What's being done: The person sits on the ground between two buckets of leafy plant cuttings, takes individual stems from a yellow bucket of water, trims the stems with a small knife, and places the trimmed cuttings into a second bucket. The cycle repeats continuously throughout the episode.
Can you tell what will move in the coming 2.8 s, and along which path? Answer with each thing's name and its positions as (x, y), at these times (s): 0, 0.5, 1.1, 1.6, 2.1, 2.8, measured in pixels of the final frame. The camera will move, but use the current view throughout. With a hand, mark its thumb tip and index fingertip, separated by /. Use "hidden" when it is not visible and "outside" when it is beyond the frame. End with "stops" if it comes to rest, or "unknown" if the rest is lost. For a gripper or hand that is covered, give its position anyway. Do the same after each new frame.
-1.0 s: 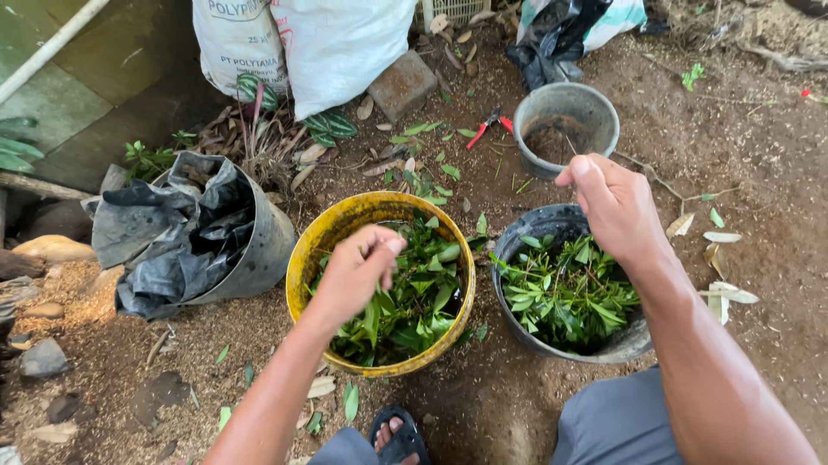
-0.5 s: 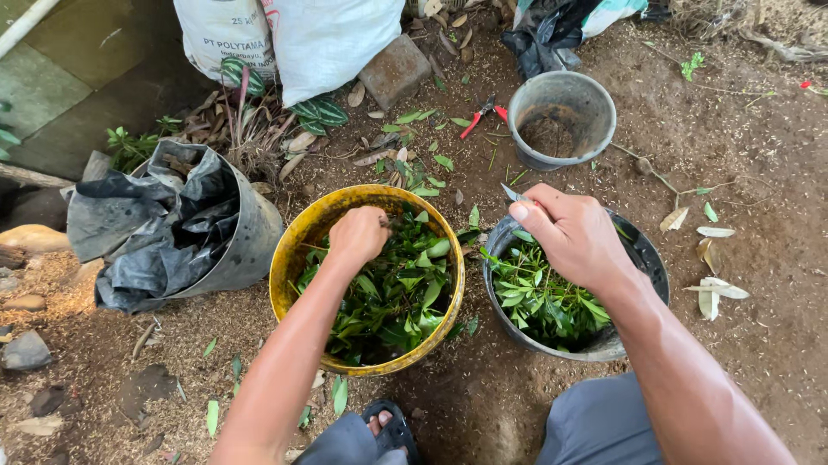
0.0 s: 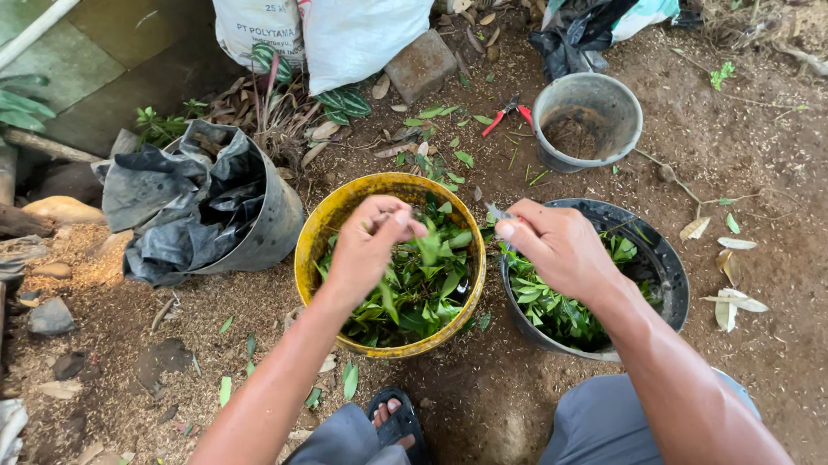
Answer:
small red-handled knife: (505, 220) (476, 247) (559, 181) (536, 207) (496, 232) (529, 225)
leafy plant cutting: (423, 242) (431, 301) hidden hidden hidden hidden
leafy plant cutting: hidden hidden hidden (431, 216) (435, 224) (445, 257)
left hand: (403, 214)/(410, 209) (445, 246)/(456, 252) (407, 226)/(408, 224) (430, 207)/(425, 205) (431, 213)/(429, 222) (473, 257)/(479, 241)
right hand: (502, 225)/(511, 229) (464, 261)/(494, 257) (558, 189)/(554, 201) (531, 211)/(542, 219) (468, 249)/(478, 227) (497, 239)/(499, 230)

